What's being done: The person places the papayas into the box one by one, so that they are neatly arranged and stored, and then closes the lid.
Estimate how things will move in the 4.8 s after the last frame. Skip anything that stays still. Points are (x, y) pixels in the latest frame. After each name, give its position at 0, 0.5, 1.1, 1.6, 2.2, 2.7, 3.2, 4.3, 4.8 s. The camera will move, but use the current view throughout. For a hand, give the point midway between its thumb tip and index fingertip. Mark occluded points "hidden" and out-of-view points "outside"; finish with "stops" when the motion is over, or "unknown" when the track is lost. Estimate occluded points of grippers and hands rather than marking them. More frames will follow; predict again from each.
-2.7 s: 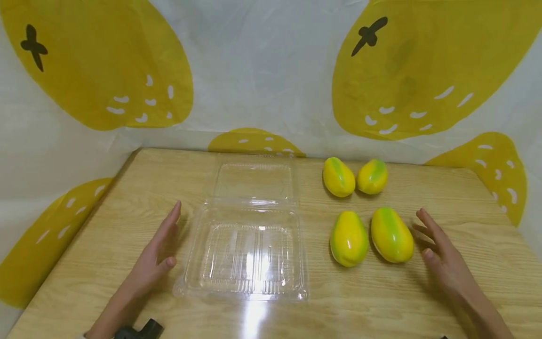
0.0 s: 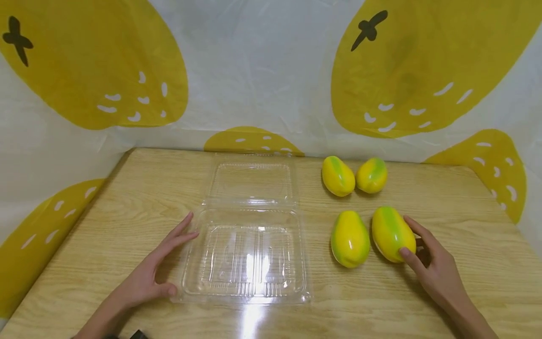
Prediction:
yellow-green papaya: (394, 234) (393, 235) (395, 235) (395, 236) (394, 242) (399, 238) (403, 212) (331, 185) (298, 185)
right hand: (410, 233) (409, 234) (411, 235) (410, 236) (404, 239) (411, 232) (419, 213) (345, 194) (310, 194)

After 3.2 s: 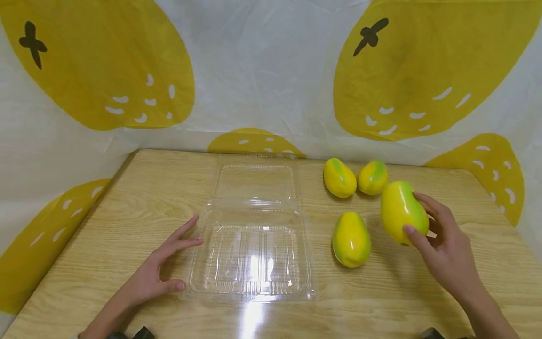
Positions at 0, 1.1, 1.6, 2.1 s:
yellow-green papaya: (403, 213) (333, 186) (302, 186) (264, 191)
right hand: (418, 214) (347, 194) (313, 195) (274, 201)

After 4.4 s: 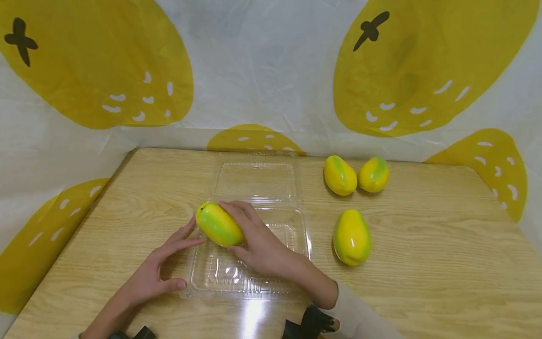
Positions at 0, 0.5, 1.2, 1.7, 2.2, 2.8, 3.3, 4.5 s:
right hand: (228, 227) (226, 227) (228, 227) (228, 228) (229, 226) (230, 223) (233, 223) (301, 208)

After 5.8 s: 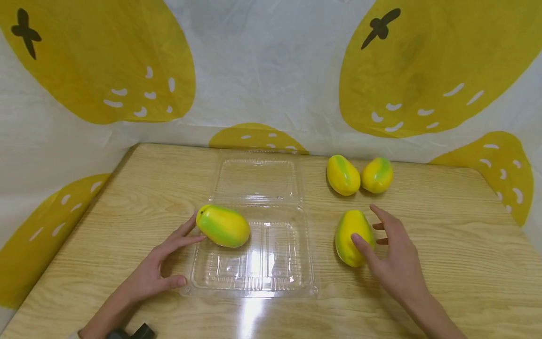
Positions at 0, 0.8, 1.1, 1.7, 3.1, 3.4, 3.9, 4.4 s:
yellow-green papaya: (354, 238) (355, 238) (354, 238) (353, 238) (349, 238) (349, 235) (338, 221) (318, 207)
right hand: (369, 222) (363, 226) (362, 226) (358, 228) (357, 230) (357, 229) (346, 220) (325, 210)

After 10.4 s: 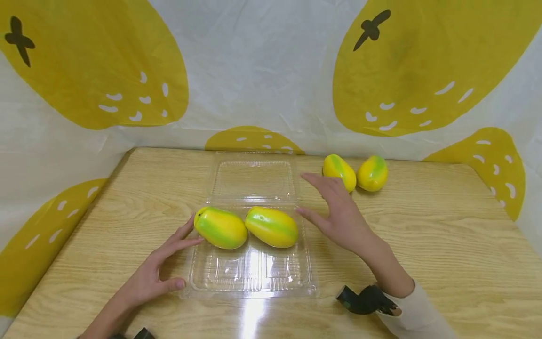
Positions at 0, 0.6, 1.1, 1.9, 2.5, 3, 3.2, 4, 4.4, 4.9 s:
yellow-green papaya: (340, 172) (339, 174) (338, 174) (333, 179) (331, 184) (331, 188) (331, 189) (332, 187) (330, 181) (313, 177)
right hand: (306, 194) (342, 166) (341, 168) (339, 172) (341, 176) (340, 181) (338, 184) (339, 183) (337, 178) (323, 179)

